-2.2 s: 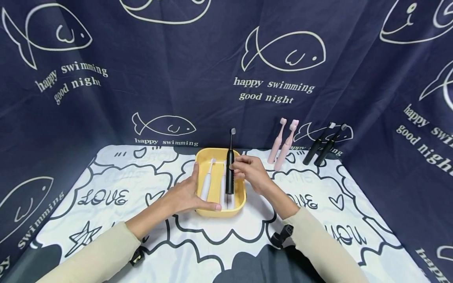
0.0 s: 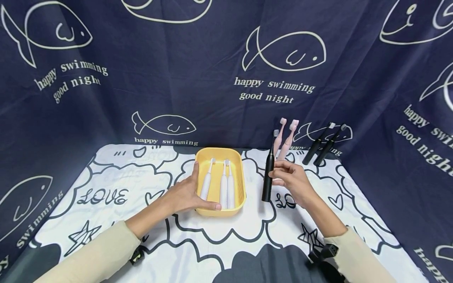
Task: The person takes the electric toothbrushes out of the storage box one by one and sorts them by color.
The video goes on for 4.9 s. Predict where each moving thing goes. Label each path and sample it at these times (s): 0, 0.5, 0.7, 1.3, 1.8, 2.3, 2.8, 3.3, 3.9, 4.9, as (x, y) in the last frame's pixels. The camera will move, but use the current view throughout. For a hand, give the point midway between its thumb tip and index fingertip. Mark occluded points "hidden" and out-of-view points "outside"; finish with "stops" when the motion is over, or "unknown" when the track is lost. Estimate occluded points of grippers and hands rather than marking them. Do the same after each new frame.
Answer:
black electric toothbrush: (269, 172) (282, 171) (289, 168) (303, 165) (313, 162) (319, 160) (317, 161) (319, 158) (324, 157) (323, 153)
right hand: (275, 170) (288, 169) (294, 168) (309, 166) (318, 164) (324, 162) (322, 163) (324, 161) (328, 159) (328, 156)

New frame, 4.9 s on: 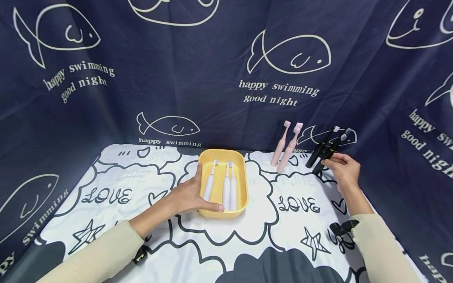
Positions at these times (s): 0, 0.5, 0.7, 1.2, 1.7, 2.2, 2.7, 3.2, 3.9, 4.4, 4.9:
right hand: (332, 159) (332, 159) (332, 158) (332, 158) (330, 159) (332, 164) (327, 171) (319, 176) (304, 177) (291, 178) (274, 176)

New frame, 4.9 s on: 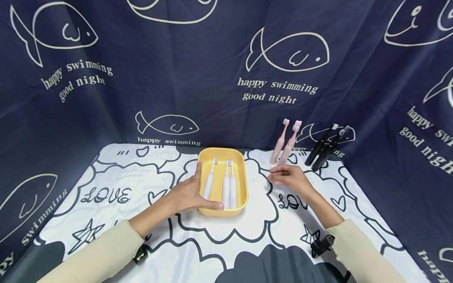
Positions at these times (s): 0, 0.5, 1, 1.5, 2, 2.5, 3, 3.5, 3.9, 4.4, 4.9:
white electric toothbrush: (233, 187) (233, 187) (233, 187) (233, 187) (233, 187) hidden hidden hidden hidden (220, 182) (220, 186)
white electric toothbrush: (226, 187) (226, 187) (226, 187) (226, 187) (226, 187) (224, 186) (222, 184) (216, 183) stops
right hand: (274, 174) (258, 173) (249, 169) (244, 168) (229, 172) (221, 174) (220, 174) (212, 175) (214, 174) (221, 173) (223, 183)

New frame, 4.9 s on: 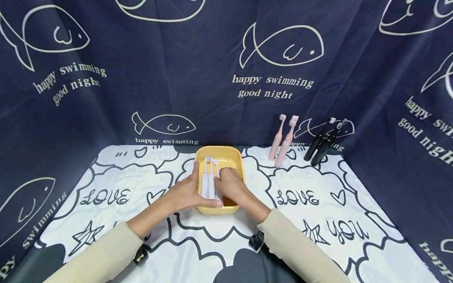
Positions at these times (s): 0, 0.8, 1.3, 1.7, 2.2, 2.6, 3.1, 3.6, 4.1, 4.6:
white electric toothbrush: (218, 184) (216, 182) (213, 175) (214, 173) (218, 171) (220, 170) (227, 169) (234, 166) (245, 163) (257, 160)
right hand: (221, 181) (215, 178) (213, 169) (214, 165) (219, 164) (224, 163) (231, 162) (239, 159) (251, 155) (264, 154)

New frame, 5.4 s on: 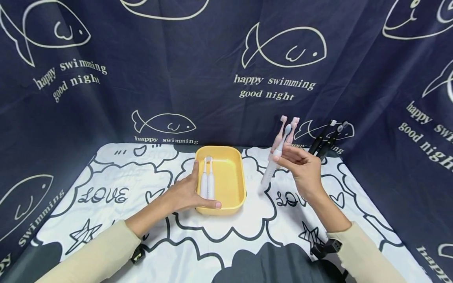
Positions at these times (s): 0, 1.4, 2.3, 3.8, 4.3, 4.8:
white electric toothbrush: (275, 160) (296, 157) (302, 154) stops
right hand: (283, 153) (306, 149) (311, 148) stops

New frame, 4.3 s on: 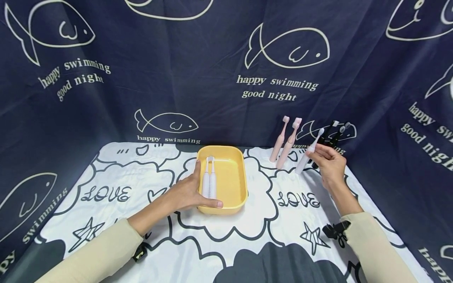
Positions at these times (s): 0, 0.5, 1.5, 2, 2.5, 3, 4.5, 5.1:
right hand: (315, 149) (314, 151) (313, 165) (298, 173) (285, 172) (272, 168) (246, 160) (237, 161)

